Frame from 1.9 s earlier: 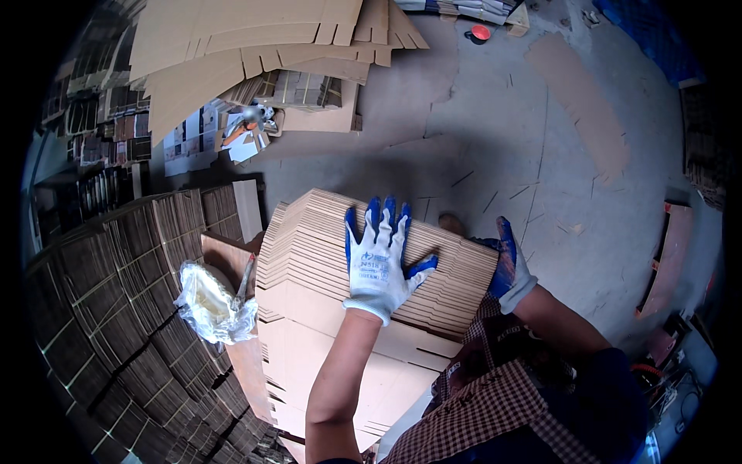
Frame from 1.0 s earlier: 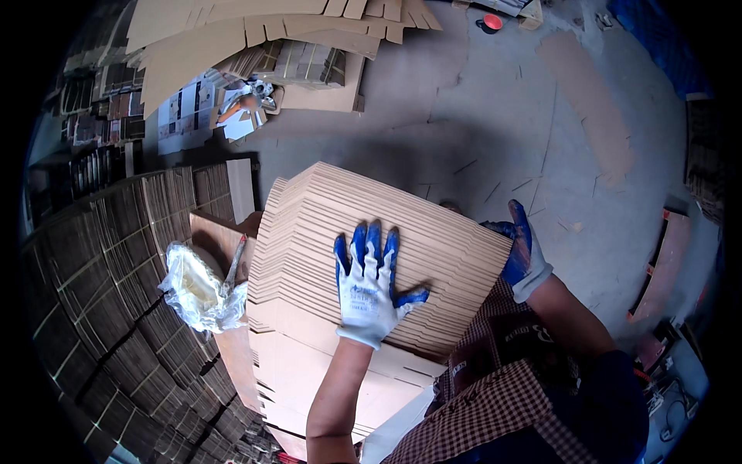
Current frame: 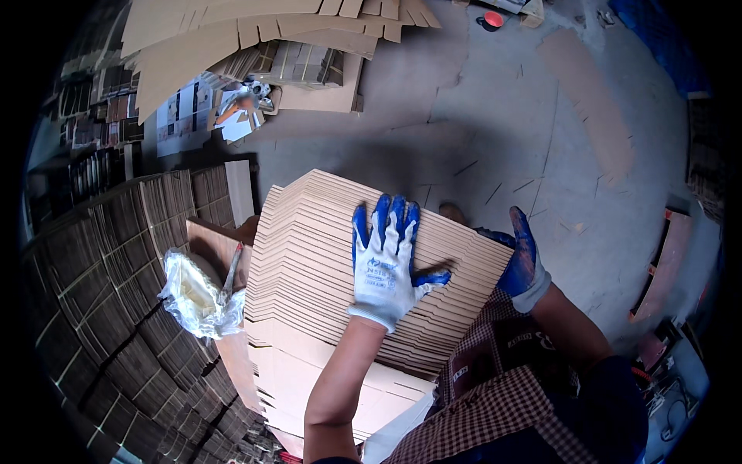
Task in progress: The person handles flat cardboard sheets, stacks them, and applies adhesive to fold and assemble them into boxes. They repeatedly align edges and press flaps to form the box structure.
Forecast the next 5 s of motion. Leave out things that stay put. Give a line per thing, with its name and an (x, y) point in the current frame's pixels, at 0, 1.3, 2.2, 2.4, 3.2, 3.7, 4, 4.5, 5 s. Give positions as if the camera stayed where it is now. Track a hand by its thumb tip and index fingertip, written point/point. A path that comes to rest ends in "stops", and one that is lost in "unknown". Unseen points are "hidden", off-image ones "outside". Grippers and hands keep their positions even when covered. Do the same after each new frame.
fanned stack of flat cardboard sheets: (350, 297) (342, 303) (352, 297) (351, 298) (358, 298) (371, 303) (371, 305) (357, 297) (361, 293)
left hand: (446, 276)/(413, 205) (405, 354)/(361, 307) (462, 273)/(433, 203) (454, 278)/(426, 208) (443, 286)/(416, 223) (432, 281)/(411, 225) (423, 265)/(414, 219) (444, 245)/(437, 220) (441, 244)/(434, 228)
right hand: (519, 211)/(482, 229) (469, 219)/(480, 215) (458, 216)/(455, 224) (453, 214)/(453, 230) (452, 233)/(445, 233) (438, 227)/(443, 228) (437, 218)/(442, 218) (449, 240)/(444, 241) (450, 241)/(444, 242)

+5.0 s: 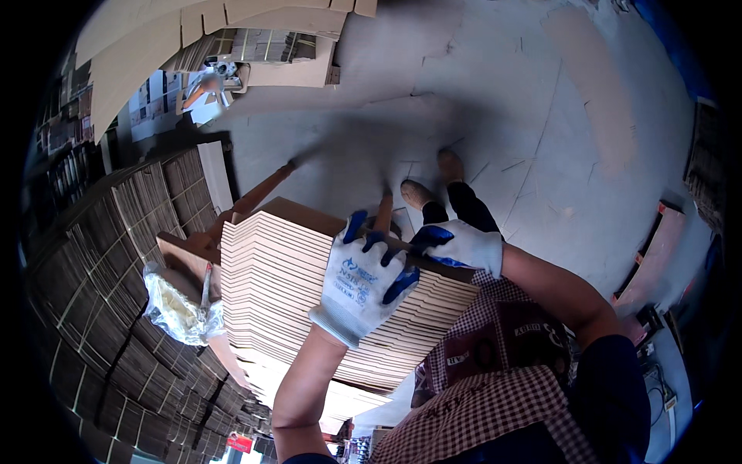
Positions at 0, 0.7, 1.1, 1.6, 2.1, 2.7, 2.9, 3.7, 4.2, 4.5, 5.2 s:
left hand: (407, 273)/(400, 257) (389, 277)/(391, 259) (373, 269)/(360, 248) (396, 293)/(395, 267) (396, 285)/(395, 263) (389, 279)/(389, 262) (386, 283)/(386, 264) (391, 291)/(391, 270) (390, 292)/(388, 276) (370, 305)/(355, 275) (395, 294)/(398, 281)
right hand: (422, 254)/(416, 251) (428, 265)/(426, 254) (427, 264)/(419, 249) (422, 263)/(420, 255) (424, 268)/(420, 251) (425, 267)/(423, 254) (425, 270)/(422, 255) (426, 271)/(424, 251) (425, 273)/(424, 249) (423, 274)/(422, 250) (414, 279)/(420, 249)

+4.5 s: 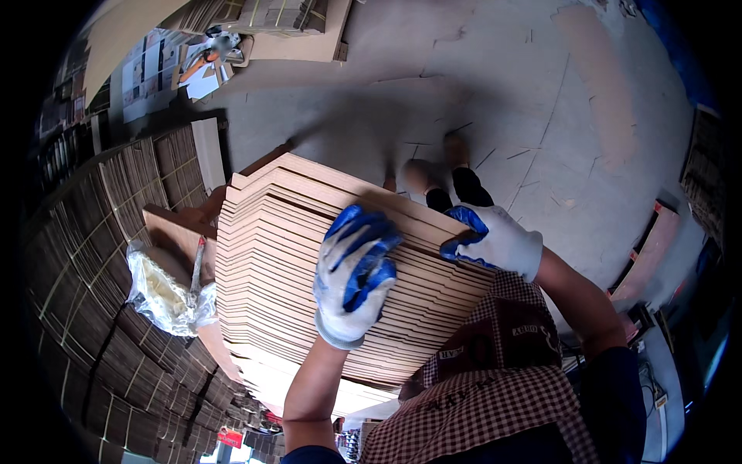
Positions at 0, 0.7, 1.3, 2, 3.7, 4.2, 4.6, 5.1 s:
left hand: (400, 282)/(386, 245) (422, 272)/(428, 255) (424, 271)/(417, 250) (417, 274)/(422, 257) (275, 220)/(254, 200) (256, 221)/(243, 201) (260, 219)/(242, 198) (263, 232)/(251, 202)

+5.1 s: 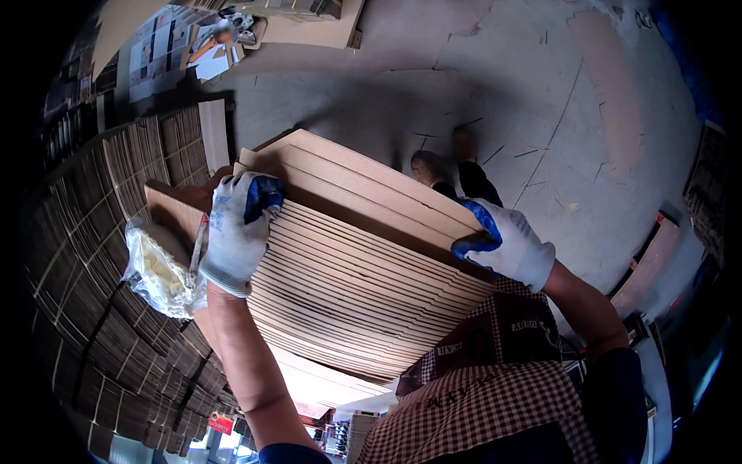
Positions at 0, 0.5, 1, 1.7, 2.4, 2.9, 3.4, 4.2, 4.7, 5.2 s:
left hand: (268, 211)/(258, 179) (274, 201)/(263, 167) (255, 199)/(232, 178) (446, 283)/(444, 253) (437, 277)/(437, 273) (434, 278)/(431, 263) (428, 277)/(437, 255) (394, 290)/(384, 287) (422, 296)/(421, 268) (427, 278)/(438, 258)
right hand: (459, 250)/(459, 205) (458, 250)/(460, 206) (454, 257)/(463, 193) (447, 255)/(463, 181) (453, 262)/(464, 184) (453, 263)/(463, 185) (453, 262)/(465, 186) (442, 260)/(458, 178) (439, 256)/(452, 179) (450, 257)/(462, 181)

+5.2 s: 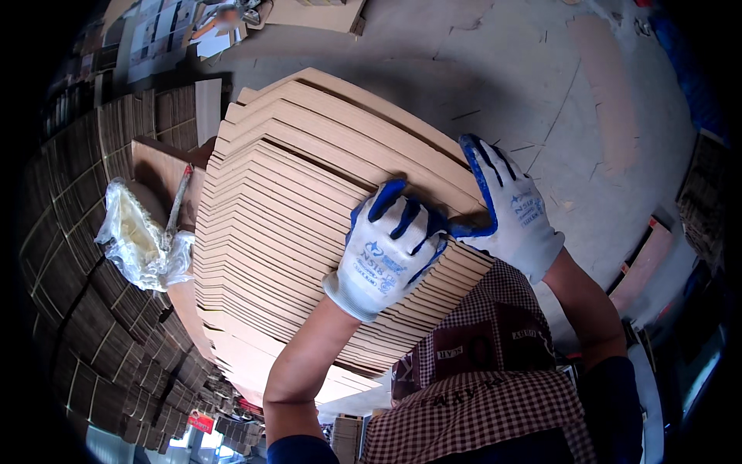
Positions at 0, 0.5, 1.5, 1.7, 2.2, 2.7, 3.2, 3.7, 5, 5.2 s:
fanned stack of flat cardboard sheets: (319, 241) (316, 240) (314, 237) (314, 237) (315, 241) (320, 250) (316, 247) (317, 249) (321, 261) (328, 275)
left hand: (431, 245)/(444, 221) (387, 248)/(414, 221) (427, 249)/(433, 230) (427, 244)/(434, 225) (408, 257)/(404, 230) (418, 287)/(413, 237) (429, 292)/(419, 224) (420, 298)/(411, 231) (390, 305)/(378, 258) (358, 285)/(350, 253)
right hand: (454, 226)/(470, 141) (459, 234)/(474, 140) (458, 233)/(477, 146) (458, 232)/(476, 144) (452, 228)/(474, 145) (446, 237)/(459, 158) (444, 237)/(463, 157) (441, 237)/(460, 156) (430, 243)/(450, 170) (425, 233)/(443, 159)

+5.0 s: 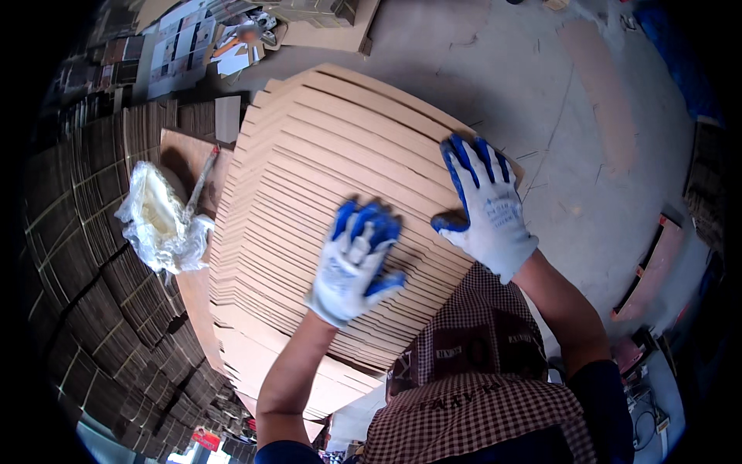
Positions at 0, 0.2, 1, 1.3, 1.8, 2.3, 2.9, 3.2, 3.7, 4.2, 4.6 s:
fanned stack of flat cardboard sheets: (334, 234) (340, 246) (338, 254) (341, 258) (335, 259) (342, 257) (346, 263) (335, 259) (333, 254) (326, 252) (323, 259)
left hand: (401, 281)/(388, 230) (369, 257)/(361, 221) (410, 247)/(417, 226) (407, 248)/(414, 228) (292, 188)/(279, 161) (297, 183)/(294, 155) (421, 237)/(431, 211) (421, 237)/(418, 213) (413, 226)/(412, 210) (411, 231)/(410, 230) (385, 216)/(377, 193)
right hand: (438, 220)/(449, 145) (433, 211)/(443, 137) (429, 207)/(437, 137) unknown

